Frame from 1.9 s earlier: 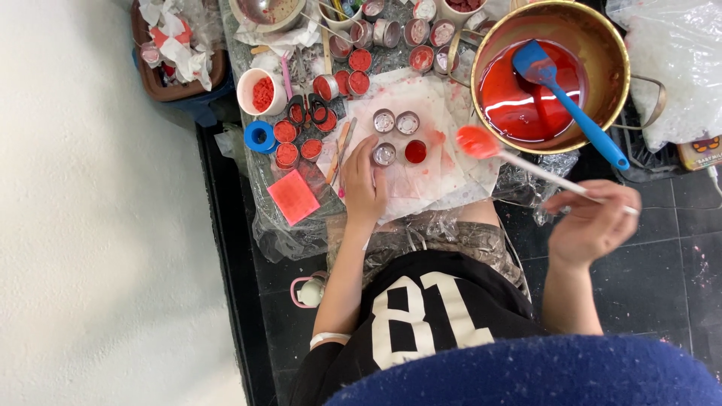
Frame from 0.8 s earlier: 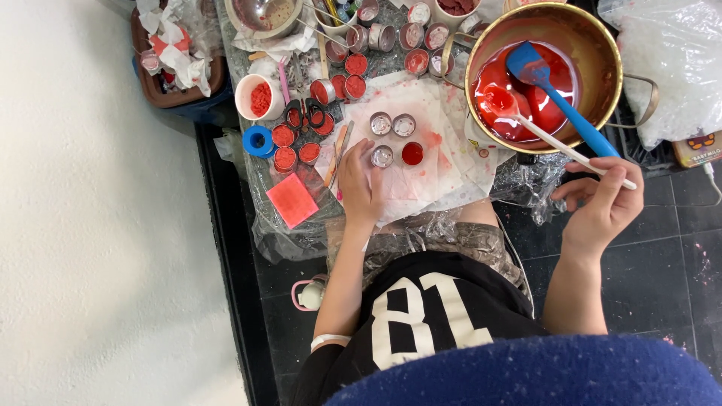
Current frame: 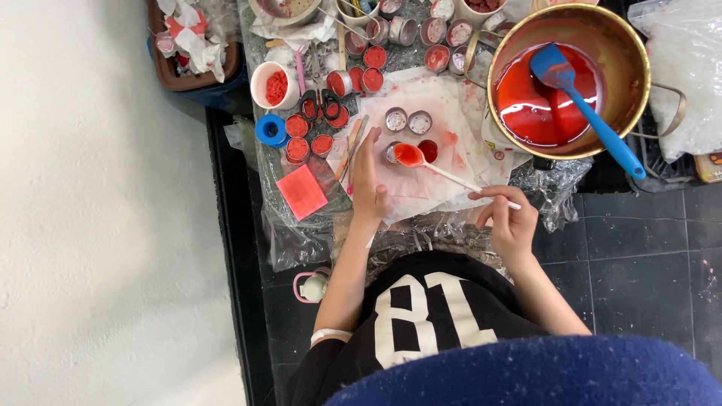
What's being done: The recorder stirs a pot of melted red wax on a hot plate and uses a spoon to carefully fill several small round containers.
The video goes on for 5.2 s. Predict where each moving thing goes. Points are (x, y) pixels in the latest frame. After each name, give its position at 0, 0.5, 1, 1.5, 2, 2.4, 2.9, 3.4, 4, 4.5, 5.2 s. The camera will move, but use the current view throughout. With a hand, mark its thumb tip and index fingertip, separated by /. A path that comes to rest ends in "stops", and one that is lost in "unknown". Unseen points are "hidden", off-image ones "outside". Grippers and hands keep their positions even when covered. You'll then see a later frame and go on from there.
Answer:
white long-handled plastic spoon: (457, 179) (441, 176) (460, 172) (599, 169) (559, 152) (574, 147) (527, 158) (456, 169) (445, 171) (466, 168) (609, 154)
right hand: (501, 195)/(487, 191) (472, 203)/(466, 198) (504, 189)/(490, 188) (653, 205)/(627, 201) (612, 172)/(584, 174) (640, 173)/(609, 174) (593, 178)/(565, 178) (500, 180)/(485, 181) (480, 194)/(471, 189) (518, 178)/(500, 181) (661, 184)/(634, 178)

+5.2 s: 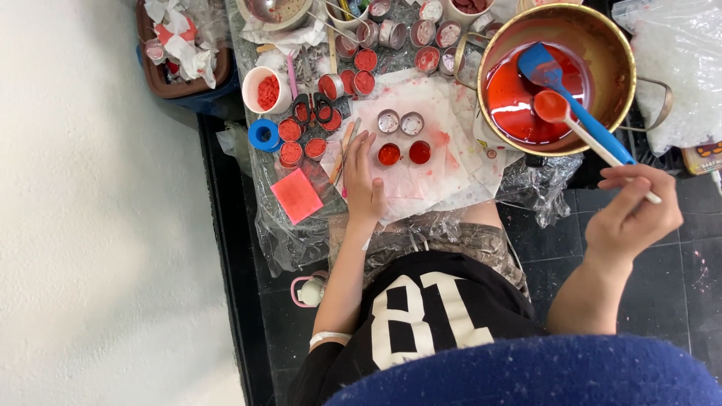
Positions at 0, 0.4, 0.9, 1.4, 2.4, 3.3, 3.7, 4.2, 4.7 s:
white long-handled plastic spoon: (597, 148) (550, 144) (568, 143) (486, 159) (438, 169) (534, 163) (574, 142) (555, 142) (546, 149)
left hand: (375, 178)/(371, 135) (375, 177)/(371, 135) (372, 178)/(369, 135) (362, 181)/(363, 137) (361, 179)/(362, 137) (373, 170)/(366, 138) (378, 162)/(367, 138) (374, 162)/(366, 138) (369, 167)/(365, 138)
right hand: (649, 176)/(622, 171) (603, 165)/(578, 170) (636, 166)/(601, 168) (548, 173)/(526, 173) (474, 192)/(462, 188) (615, 188)/(580, 181) (623, 179)/(599, 174) (617, 162)/(586, 166) (622, 168)/(586, 173)

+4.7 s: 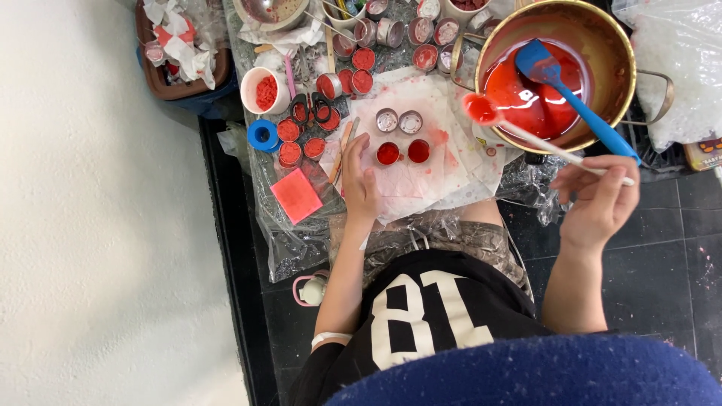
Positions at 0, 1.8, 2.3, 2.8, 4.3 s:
white long-handled plastic spoon: (547, 147) (501, 165) (583, 140) (557, 146) (471, 170)
right hand: (625, 166)/(588, 171) (579, 172)/(547, 178) (630, 178)/(605, 171) (626, 163)/(592, 168) (517, 187)/(500, 186)

